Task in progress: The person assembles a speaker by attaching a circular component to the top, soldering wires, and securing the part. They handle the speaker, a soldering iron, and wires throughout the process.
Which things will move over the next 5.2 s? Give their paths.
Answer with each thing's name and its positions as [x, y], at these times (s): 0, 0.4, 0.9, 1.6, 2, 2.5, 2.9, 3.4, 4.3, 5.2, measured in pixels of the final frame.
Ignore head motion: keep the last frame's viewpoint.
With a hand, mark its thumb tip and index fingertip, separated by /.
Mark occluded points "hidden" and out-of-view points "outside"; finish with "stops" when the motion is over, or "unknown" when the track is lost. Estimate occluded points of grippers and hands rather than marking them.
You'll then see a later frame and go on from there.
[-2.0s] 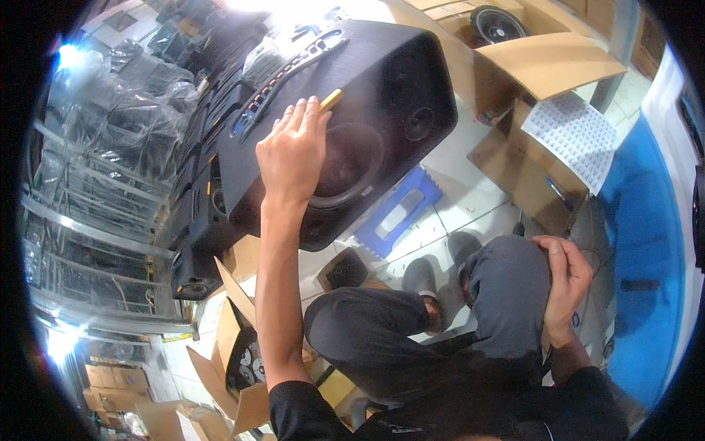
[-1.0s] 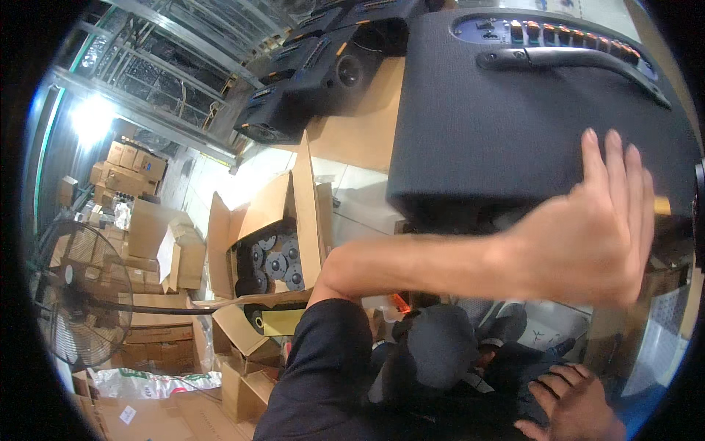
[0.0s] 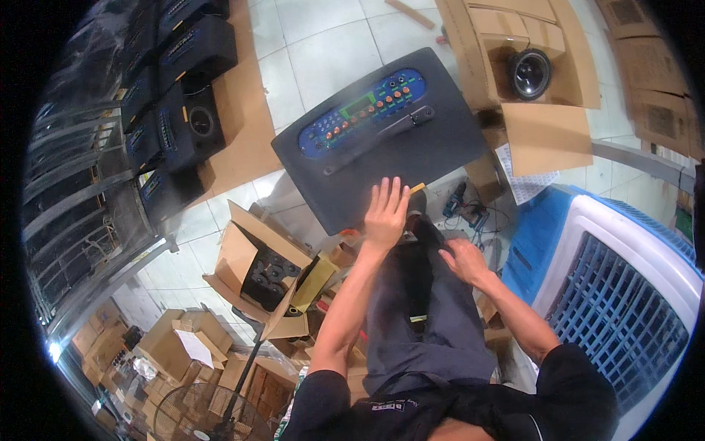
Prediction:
black speaker cabinet with blue control panel: [378, 143] [378, 143] [378, 143] [378, 143] [378, 143] [378, 143] [378, 143] [378, 143] [385, 144] [276, 99]
left hand: [404, 203]/[406, 187] [405, 210]/[409, 195] [403, 204]/[408, 193] [413, 204]/[404, 186] [417, 206]/[408, 182] [414, 210]/[404, 179] [416, 211]/[400, 190] [257, 232]/[253, 215] [269, 293]/[272, 294] [215, 247]/[222, 251]
right hand: [443, 252]/[447, 243] [454, 270]/[459, 263] [448, 260]/[452, 253] [427, 195]/[432, 161] [429, 196]/[435, 158] [429, 194]/[430, 156] [411, 167]/[415, 144] [382, 162]/[376, 137] [397, 180]/[406, 158] [319, 120]/[367, 97]

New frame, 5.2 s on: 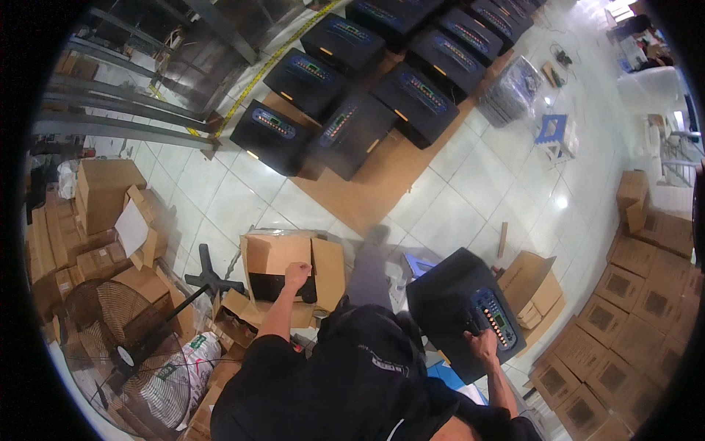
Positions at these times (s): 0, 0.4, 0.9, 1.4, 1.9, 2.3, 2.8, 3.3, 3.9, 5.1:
black speaker cabinet with blue control panel: [465, 313] [475, 272] [498, 238] [518, 236] [518, 224] [514, 219] [470, 196] [395, 168] [376, 146] [396, 159]
black speaker cabinet with blue control panel: [352, 135] [352, 135] [352, 135] [352, 135] [354, 137] [347, 164] [301, 243] [297, 316] [318, 301] [317, 222]
left hand: [311, 267]/[308, 270] [314, 209]/[309, 208] [359, 155]/[355, 156] [363, 140]/[350, 137] [365, 142]/[353, 147] [352, 173]/[342, 182] [307, 274]/[305, 289] [306, 340]/[307, 349] [345, 339]/[333, 347] [311, 237]/[296, 226]
right hand: [466, 334]/[478, 341] [475, 299]/[482, 313] [502, 265]/[509, 275] [534, 275]/[537, 279] [536, 257]/[539, 261] [530, 249]/[537, 253] [490, 201]/[504, 202] [399, 165]/[413, 159] [376, 150]/[390, 145] [385, 385]/[384, 389]

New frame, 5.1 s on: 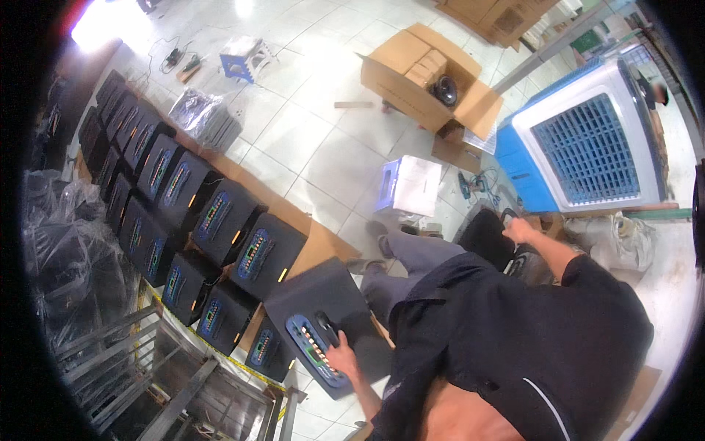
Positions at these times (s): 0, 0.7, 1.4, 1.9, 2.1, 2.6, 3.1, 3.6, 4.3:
black speaker cabinet with blue control panel: [327, 325] [375, 193] [410, 181] [409, 181] [411, 180] [408, 188] [413, 183] [418, 179] [413, 167]
left hand: [340, 331]/[335, 342] [386, 190]/[377, 203] [421, 168]/[412, 178] [422, 171]/[409, 180] [422, 173]/[410, 182] [420, 182]/[406, 188] [426, 177]/[416, 184] [428, 171]/[418, 175] [419, 172]/[407, 170]
right hand: [503, 234]/[509, 233] [464, 329]/[461, 334] [400, 360]/[393, 363] [415, 353]/[412, 354] [447, 342]/[444, 345] [522, 238]/[515, 241] [557, 200]/[558, 202] [520, 197]/[513, 192] [483, 198]/[478, 200]

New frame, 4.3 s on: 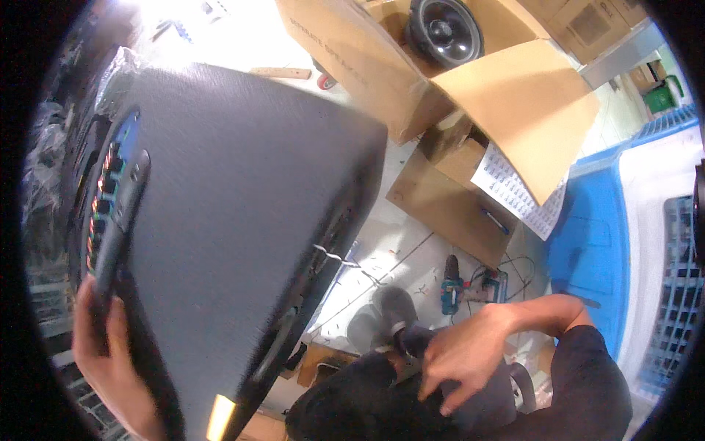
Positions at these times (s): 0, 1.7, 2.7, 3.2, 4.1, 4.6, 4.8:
black speaker cabinet with blue control panel: [226, 237] [236, 399] stops
round tweeter with silver magnet: hidden outside outside outside [336, 439] [374, 428] [374, 424]
left hand: [109, 295]/[93, 268] outside/[244, 438] outside outside/[314, 405] [390, 431]/outside [401, 421]/[332, 433] [408, 400]/outside
right hand: [443, 414]/[435, 396] [504, 379]/[474, 359] [465, 415]/[444, 413] outside [380, 434]/[371, 433] outside/[342, 426] outside/[356, 417]

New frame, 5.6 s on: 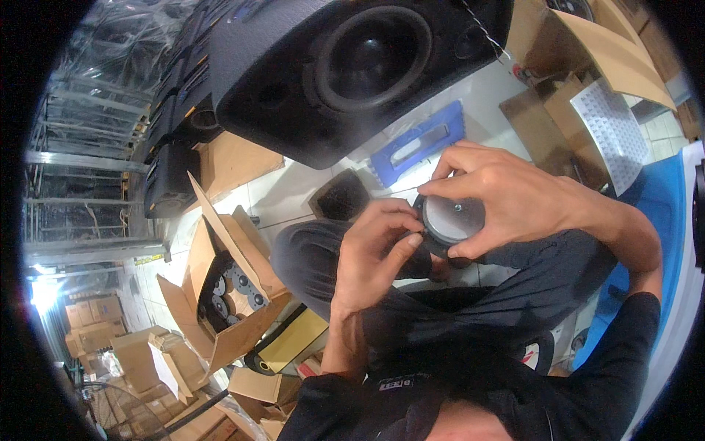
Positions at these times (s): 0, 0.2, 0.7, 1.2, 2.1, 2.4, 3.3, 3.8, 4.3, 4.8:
round tweeter with silver magnet: [451, 219] [450, 221] [442, 218] outside outside outside outside stops
left hand: [418, 238]/[419, 228] [416, 242]/[415, 230] [415, 240]/[416, 228] [406, 222]/[405, 195] [423, 192]/[422, 171] [424, 194]/[422, 176] [471, 37]/[470, 54] [455, 5]/[472, 20] [470, 7]/[494, 28] [476, 26]/[485, 41]
right hand: [462, 247]/[432, 195] [461, 253]/[435, 201] [458, 250]/[428, 201] outside outside outside [493, 60]/[494, 83] [530, 101]/[528, 122] [505, 41]/[490, 64] [501, 56]/[499, 71]

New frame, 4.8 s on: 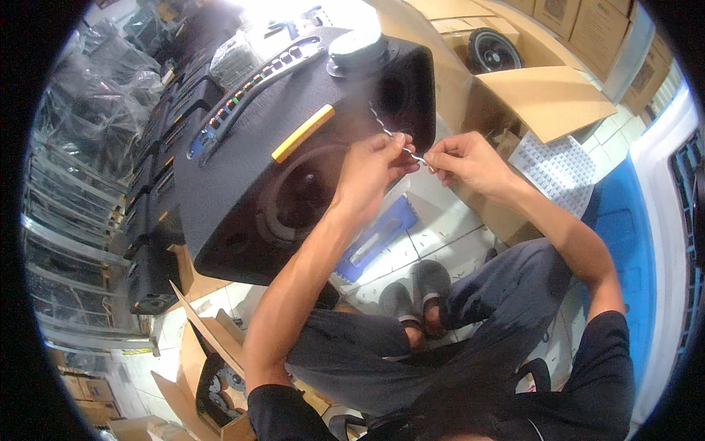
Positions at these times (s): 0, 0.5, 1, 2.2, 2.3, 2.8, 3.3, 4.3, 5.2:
twisted black and white wires: [401, 146] [402, 133] [404, 133] [402, 138] [400, 144] [413, 126] [395, 147] [398, 142] [414, 106]
left hand: [401, 134]/[412, 143] [401, 123]/[413, 129] [398, 122]/[416, 130] [396, 126]/[403, 130] [396, 126]/[403, 129] [405, 121]/[414, 124] [391, 127]/[403, 135] [391, 122]/[403, 130] [380, 57]/[348, 43]
right hand: [427, 157]/[428, 170] [430, 167]/[438, 169] [428, 169]/[435, 168] [439, 178]/[439, 169] [441, 171]/[444, 164] [436, 187]/[434, 179] [448, 143]/[454, 143] [452, 135]/[456, 135] [377, 38]/[379, 41]

